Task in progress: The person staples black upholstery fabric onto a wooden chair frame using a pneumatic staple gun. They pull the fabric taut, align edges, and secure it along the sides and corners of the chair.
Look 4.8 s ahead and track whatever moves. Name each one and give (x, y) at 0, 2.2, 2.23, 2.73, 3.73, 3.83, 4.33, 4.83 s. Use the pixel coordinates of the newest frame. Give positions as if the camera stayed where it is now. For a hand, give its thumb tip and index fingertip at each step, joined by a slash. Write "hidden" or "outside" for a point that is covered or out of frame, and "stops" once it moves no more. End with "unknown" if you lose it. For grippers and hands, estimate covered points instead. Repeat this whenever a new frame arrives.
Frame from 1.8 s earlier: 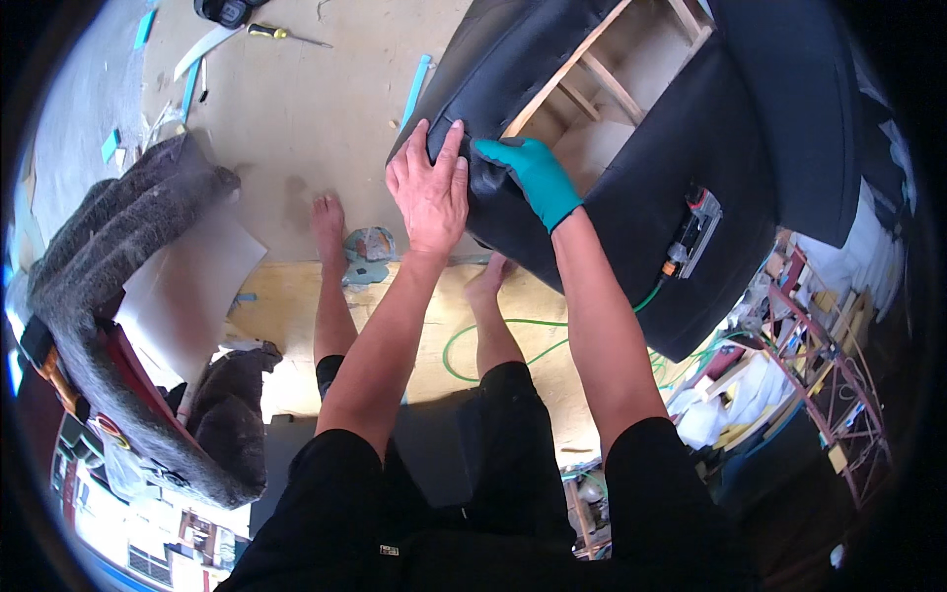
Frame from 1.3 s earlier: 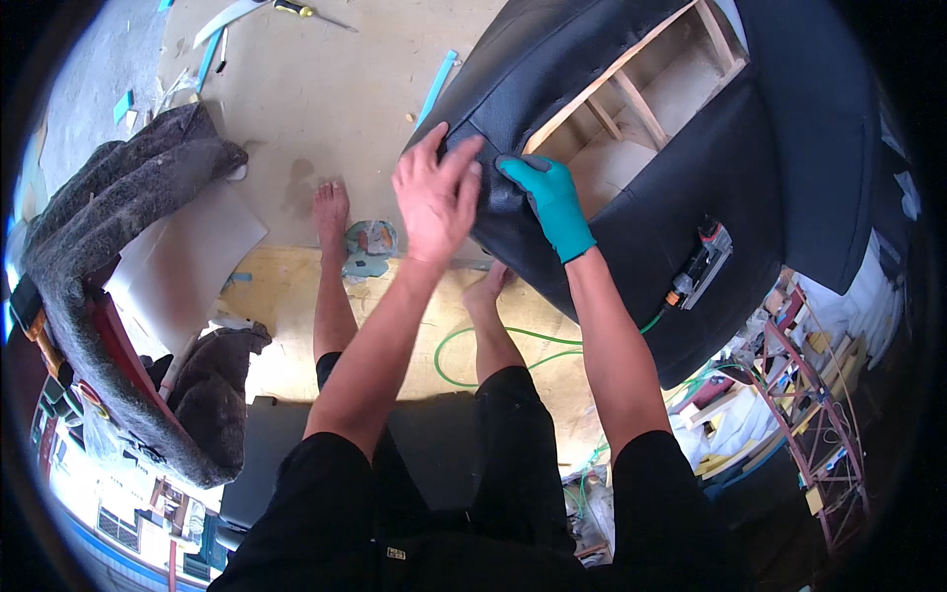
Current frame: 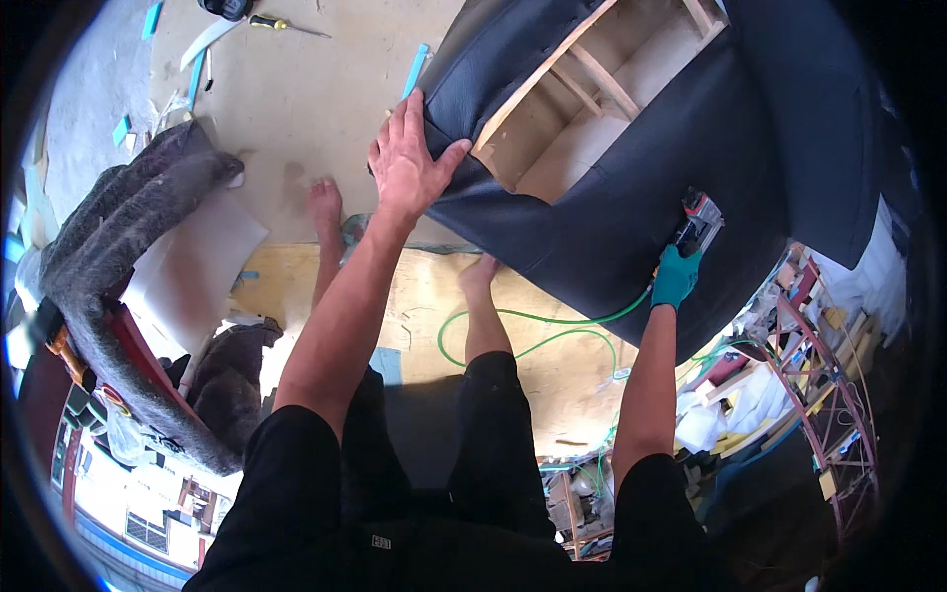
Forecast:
pneumatic staple gun: (697, 226) (621, 223) (634, 232) (683, 269) (674, 280) stops
black upholstery seat fabric: (666, 185) (643, 190) (645, 189) (638, 226) (632, 231) (633, 228) (633, 236) (639, 246)
left hand: (464, 146)/(412, 92) (398, 167)/(381, 136) (403, 164)/(391, 132) (474, 159)/(482, 153) (463, 166)/(462, 156) (461, 163)/(464, 154) (466, 165)/(472, 153) (476, 167)/(481, 158)
right hand: (672, 245)/(682, 241) (595, 250)/(609, 235) (609, 256)/(623, 242) (647, 259)/(674, 246) (489, 193)/(490, 179) (480, 186)/(483, 176) (479, 175)/(489, 174) (514, 183)/(520, 177)

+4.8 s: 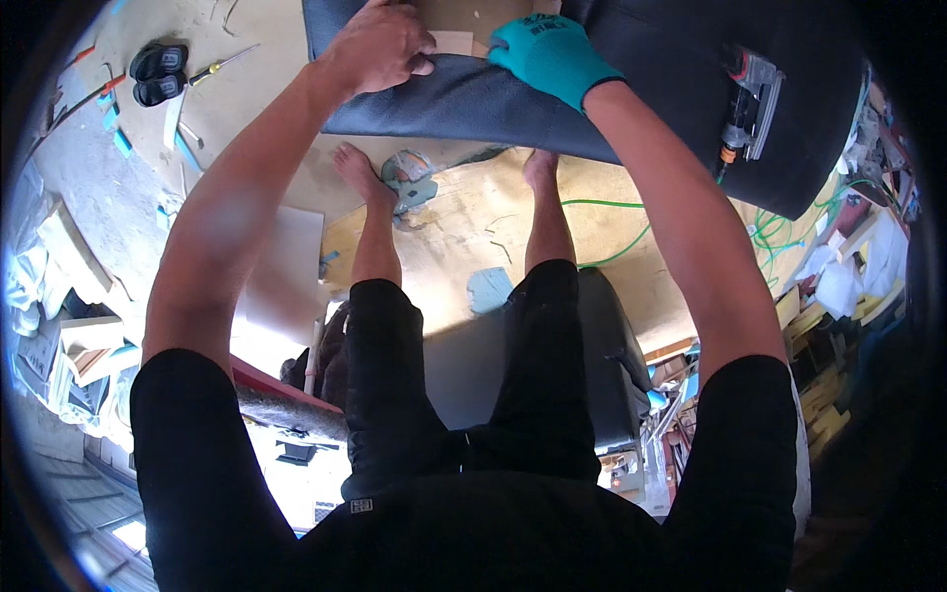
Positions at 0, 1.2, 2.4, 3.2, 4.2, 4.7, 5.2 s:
pneumatic staple gun: (749, 104) (738, 92) (707, 106) (750, 54) stops
black upholstery seat fabric: (681, 67) (705, 35) outside outside outside outside outside
left hand: (428, 64)/(429, 52) (524, 60)/(497, 62) unknown
right hand: (487, 55)/(495, 46) (708, 108)/(730, 106) (653, 91)/(686, 105) unknown

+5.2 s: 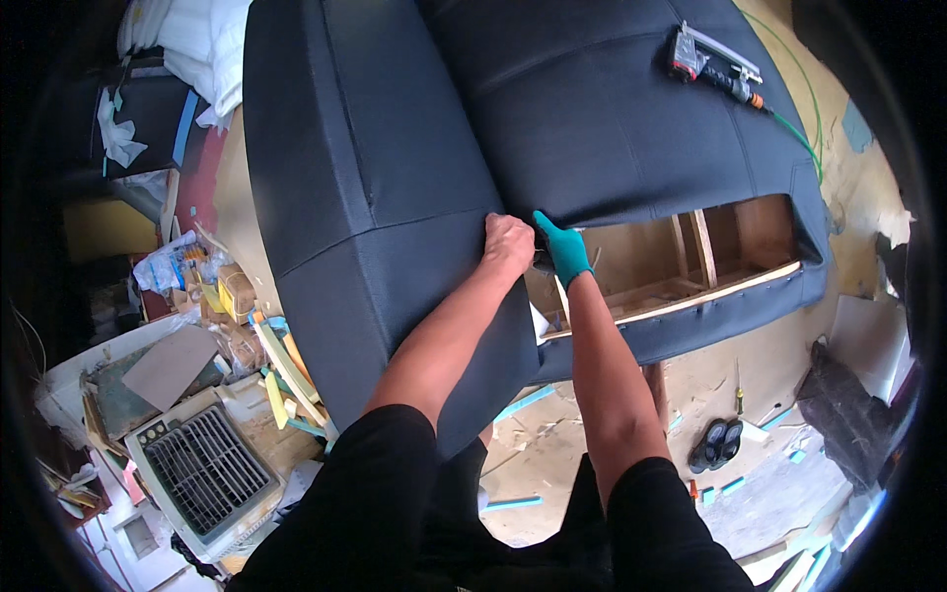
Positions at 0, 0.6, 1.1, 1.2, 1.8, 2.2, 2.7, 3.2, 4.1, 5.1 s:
black upholstery seat fabric: (614, 96) (630, 118) (610, 150) (610, 149) (622, 145) (619, 146) (606, 141) (629, 140) (617, 162) (633, 174)
left hand: (520, 243)/(519, 243) (512, 245)/(509, 246) (518, 255)/(514, 258) (519, 256)/(515, 259) (520, 242)/(531, 250) (522, 233)/(533, 228) (538, 237)/(528, 230) (544, 229)/(524, 224) (551, 271)/(534, 254) (514, 245)/(522, 230)
right hand: (536, 210)/(532, 230) (529, 253)/(525, 237) (532, 244)/(534, 263) (533, 246)/(534, 261) (544, 245)/(560, 265) (549, 229)/(560, 243) (541, 192)/(534, 194) (542, 204)/(529, 194) (525, 239)/(532, 247) (504, 210)/(513, 235)

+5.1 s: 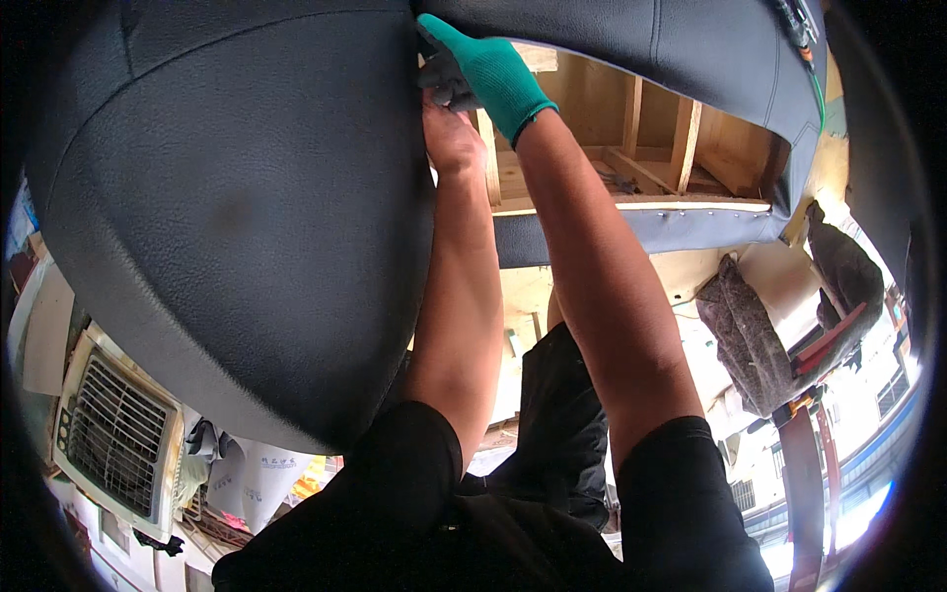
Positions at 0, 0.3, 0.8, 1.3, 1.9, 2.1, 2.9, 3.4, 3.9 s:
black upholstery seat fabric: (636, 33) (626, 14) (621, 19) (625, 16) outside outside outside outside outside
left hand: (419, 79)/(432, 58) (437, 86)/(444, 71) (432, 87)/(458, 84) (433, 62)/(451, 61) (439, 56)/(438, 52) (441, 62)/(455, 53) (456, 90)/(445, 100) unknown
right hand: (420, 26)/(422, 65) (429, 52)/(424, 66) (508, 61)/(478, 92) (495, 61)/(475, 71) (493, 78)/(481, 90) (494, 69)/(475, 88) (466, 87)/(461, 102) (489, 71)/(485, 82) (469, 93)/(473, 111)

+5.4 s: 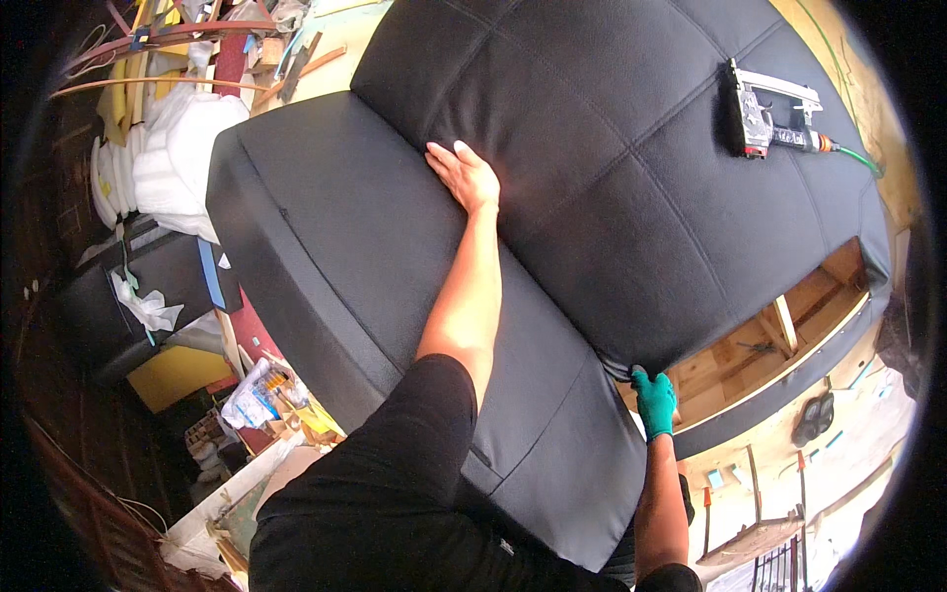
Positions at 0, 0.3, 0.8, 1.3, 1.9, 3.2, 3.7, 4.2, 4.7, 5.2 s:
black upholstery seat fabric: (614, 155) (611, 154) (621, 189) (616, 176) (624, 168) (688, 249) (692, 269) (694, 249) (681, 277) (687, 245)
left hand: (458, 141)/(428, 144) (480, 168)/(450, 173) (390, 58)/(368, 64) (438, 124)/(412, 125) (555, 236)/(512, 231) (612, 366)/(624, 352) (616, 347)/(630, 328) (621, 352)/(632, 329) (615, 357)/(623, 339) (614, 351)/(622, 331)
right hand: (635, 370)/(644, 386) (633, 368)/(643, 385) (644, 387)/(653, 401) (634, 381)/(639, 391) (632, 364)/(631, 377) (624, 350)/(626, 350) (636, 355)/(637, 358) (639, 357)/(638, 361) (638, 358)/(638, 359) (640, 357)/(646, 361)

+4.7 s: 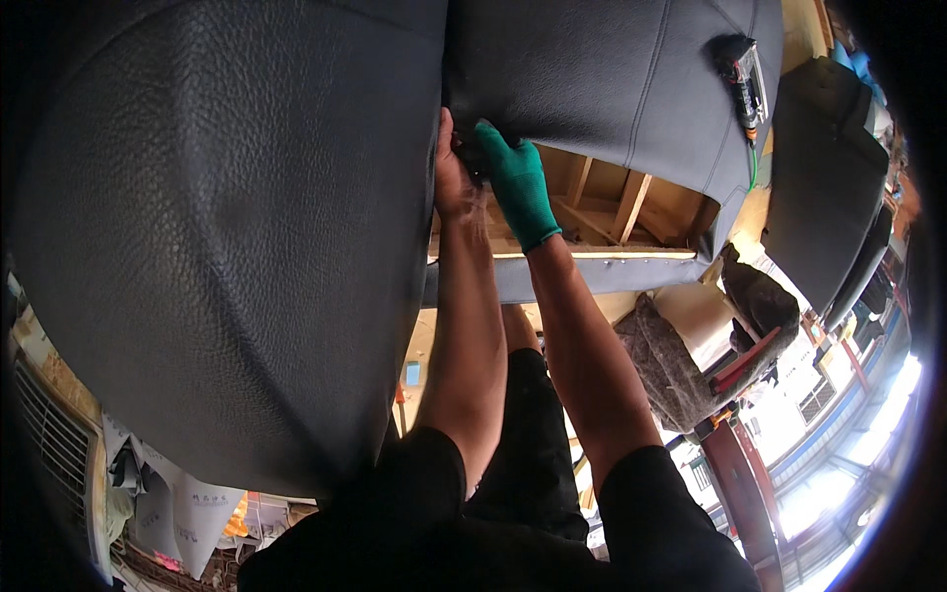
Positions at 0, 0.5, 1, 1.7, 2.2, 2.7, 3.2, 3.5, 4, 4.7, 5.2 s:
pneumatic staple gun: (746, 86) (746, 86) (746, 86) (746, 86) (746, 86) (746, 86) (746, 86) (746, 86) (746, 86) (747, 80) (762, 106)
black upholstery seat fabric: (614, 74) (620, 65) (618, 73) (611, 71) (610, 76) (607, 86) (611, 88) (604, 92) (608, 88) (622, 39) (617, 40)
left hand: (438, 111)/(454, 103) (435, 108)/(438, 105) (440, 106)/(441, 102) (434, 113)/(430, 108) (435, 108)/(437, 103) (438, 109)/(435, 102) (433, 113)/(429, 106) (461, 126)/(455, 139) (456, 135)/(446, 152) (453, 133)/(445, 155) (445, 131)/(440, 150)
right hand: (480, 125)/(465, 134) (467, 133)/(459, 150) (472, 135)/(464, 150) (517, 132)/(499, 136) (520, 124)/(501, 132) (504, 126)/(484, 136) (494, 135)/(479, 148) (491, 135)/(475, 148) (490, 136)/(473, 151) (737, 112)/(754, 101) (761, 140)/(759, 129)

